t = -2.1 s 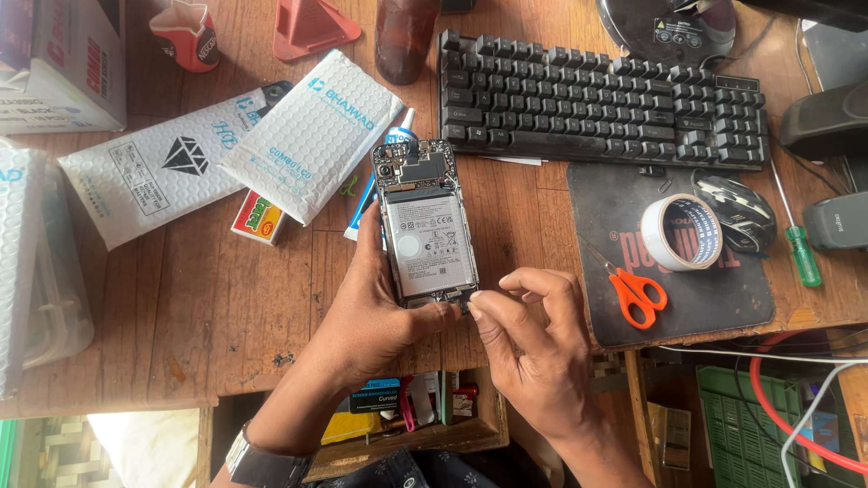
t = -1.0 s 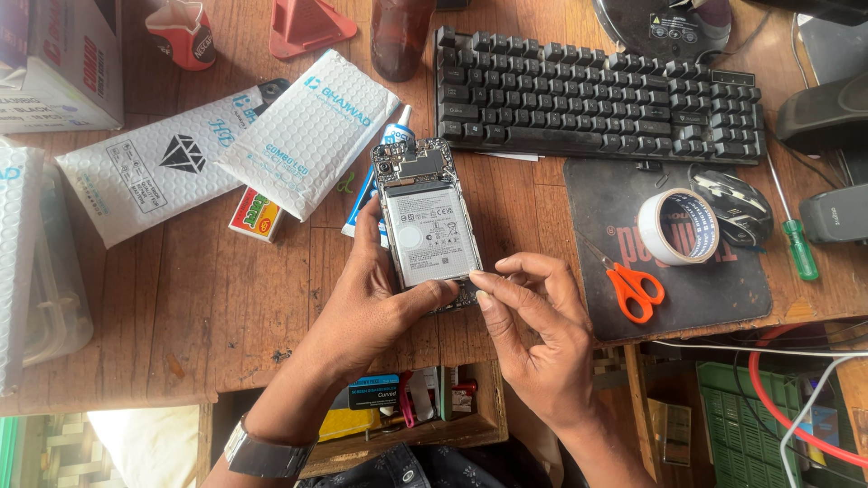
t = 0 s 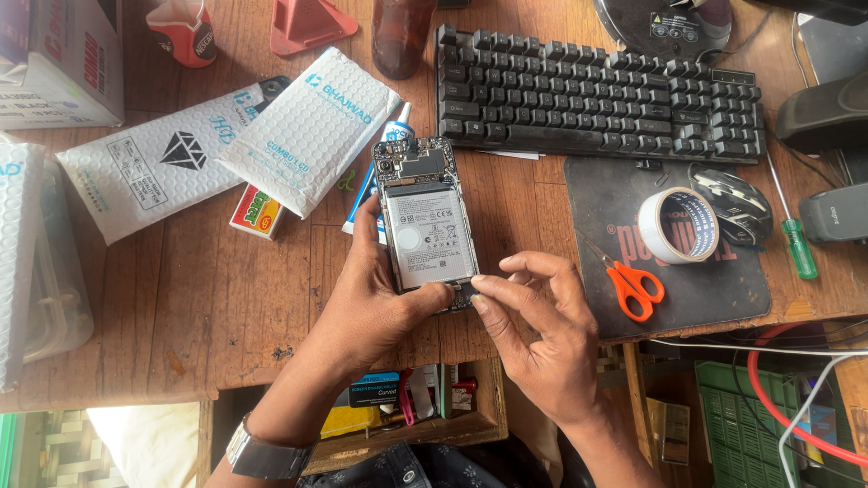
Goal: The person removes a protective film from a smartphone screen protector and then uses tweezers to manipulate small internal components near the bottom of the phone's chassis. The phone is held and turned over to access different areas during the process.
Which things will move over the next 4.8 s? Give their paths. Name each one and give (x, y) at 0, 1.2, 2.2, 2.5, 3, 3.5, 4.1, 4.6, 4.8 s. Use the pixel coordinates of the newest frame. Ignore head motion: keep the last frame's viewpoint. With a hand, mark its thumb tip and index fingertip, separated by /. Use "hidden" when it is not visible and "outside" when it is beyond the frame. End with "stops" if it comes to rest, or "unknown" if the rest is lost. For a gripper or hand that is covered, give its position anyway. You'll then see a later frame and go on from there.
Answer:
left hand: (444, 289)/(395, 188) (444, 306)/(396, 184) stops
right hand: (477, 307)/(478, 283) (482, 310)/(466, 288) (477, 312)/(464, 290) (478, 313)/(461, 287) (471, 315)/(477, 282) (471, 313)/(466, 287) (479, 307)/(467, 286) (480, 307)/(469, 289) (477, 309)/(462, 288)

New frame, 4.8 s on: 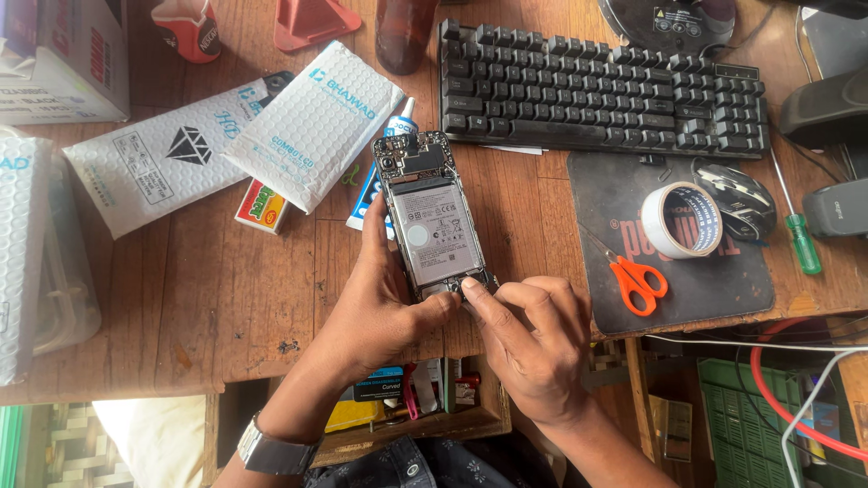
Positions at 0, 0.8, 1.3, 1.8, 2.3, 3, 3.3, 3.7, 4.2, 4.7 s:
left hand: (447, 299)/(388, 181) (451, 298)/(382, 182) (448, 300)/(387, 179) (443, 302)/(390, 186) (443, 298)/(390, 183) (459, 286)/(400, 187) (464, 286)/(401, 191) (459, 276)/(398, 195) stops
right hand: (479, 303)/(464, 283) (476, 306)/(467, 282) (472, 305)/(477, 272) (473, 308)/(482, 281) (471, 308)/(479, 266) (490, 300)/(494, 262) (489, 287)/(492, 262) stops

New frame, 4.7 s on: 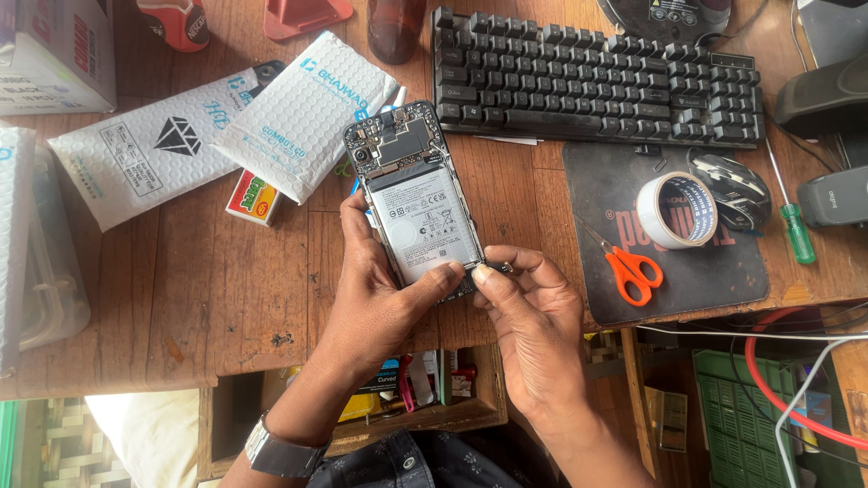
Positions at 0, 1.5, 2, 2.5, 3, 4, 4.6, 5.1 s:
opened smartphone with exposed battery: (416, 202) (410, 213) (352, 240) (154, 264) (232, 258) (431, 255) (424, 235) (422, 232)
small white bubble pouch with blue print: (305, 115) (305, 115) (305, 115) (307, 97) (518, 265) (421, 247) stops
left hand: (454, 270)/(393, 186) (433, 260)/(387, 191) (342, 277)/(331, 227) (148, 319)/(127, 264) (219, 310)/(199, 244) (420, 265)/(397, 219) (437, 267)/(417, 232) (450, 296)/(448, 269)
right hand: (488, 278)/(491, 256) (475, 282)/(479, 253) (459, 320)/(461, 252) (294, 186)/(289, 144) (604, 323)/(599, 298) (507, 316)/(493, 297) (484, 316)/(484, 290) (483, 299)/(483, 286)

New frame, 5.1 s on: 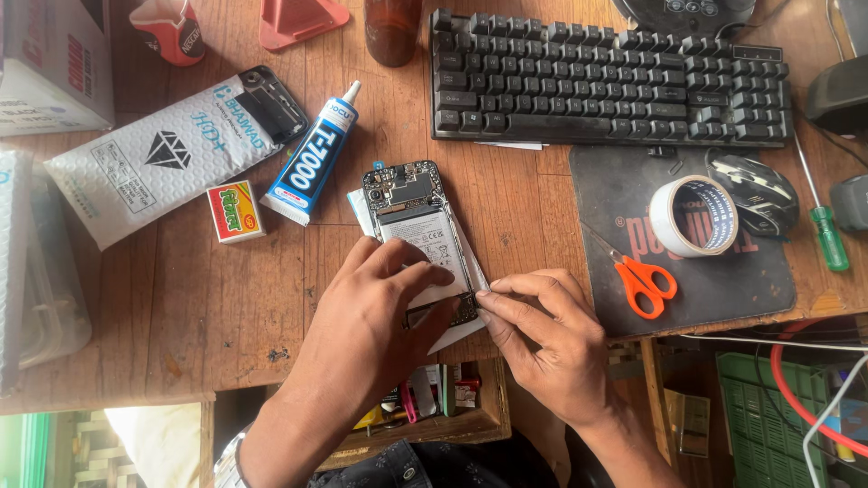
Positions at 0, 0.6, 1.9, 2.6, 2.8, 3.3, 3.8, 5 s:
left hand: (448, 310)/(445, 282) (443, 295)/(445, 281) (454, 306)/(448, 285) (446, 293)/(440, 282) (449, 292)/(442, 282) (450, 298)/(444, 285) (440, 299)/(449, 284) (456, 299)/(458, 283)
right hand: (483, 312)/(482, 299) (486, 317)/(468, 300) (479, 307)/(478, 293) (490, 322)/(470, 300) (488, 321)/(468, 296) (496, 323)/(472, 298) (500, 324)/(468, 298) (490, 325)/(473, 299)

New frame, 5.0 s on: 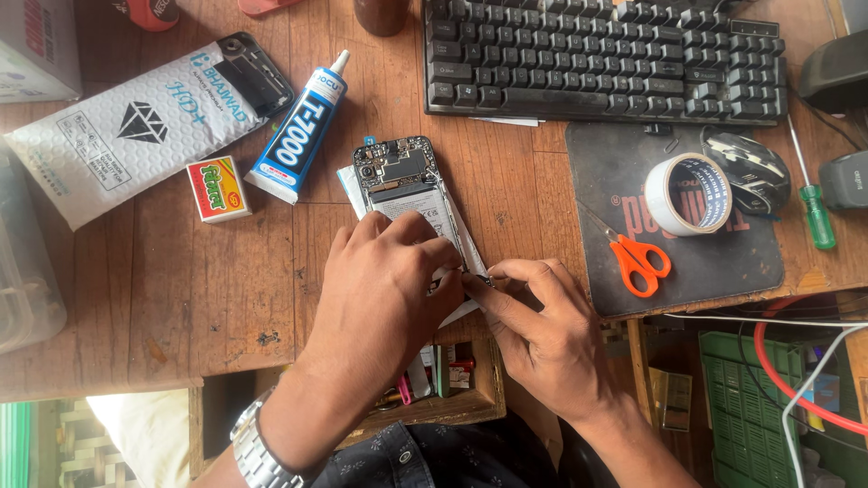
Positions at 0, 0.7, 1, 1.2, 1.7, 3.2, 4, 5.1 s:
right hand: (487, 306)/(470, 280) (483, 304)/(482, 278) (483, 285)/(486, 271) (480, 287)/(481, 267) (486, 294)/(478, 272) (570, 326)/(567, 304) (401, 399)/(417, 371) (444, 379)/(439, 372)

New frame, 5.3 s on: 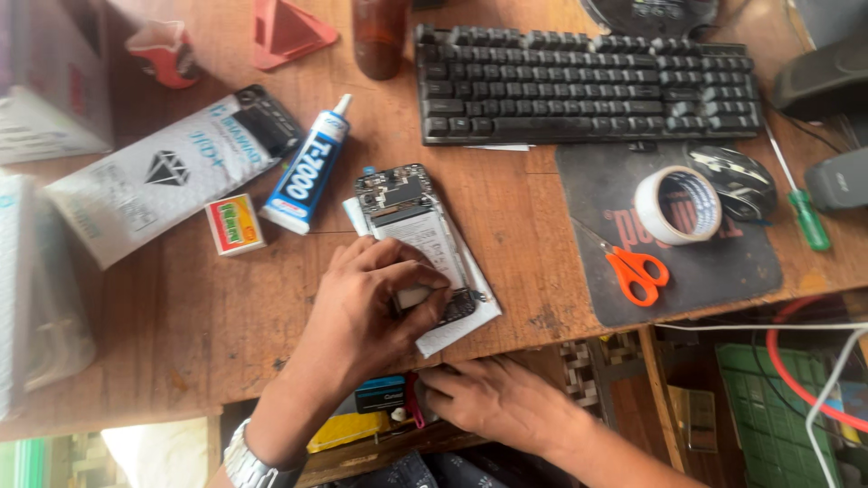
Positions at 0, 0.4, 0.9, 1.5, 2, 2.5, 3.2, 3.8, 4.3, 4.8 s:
metal tweezers: hidden (446, 407) (555, 304) (515, 279) (498, 281) stops
right hand: (454, 404)/(439, 393) (447, 419)/(445, 405) (582, 323)/(598, 310) (513, 294)/(505, 269) (502, 290)/(494, 274) (497, 290)/(491, 275) (500, 284)/(491, 276) (498, 285)/(490, 277) (501, 287)/(495, 275) (494, 286)/(490, 274)

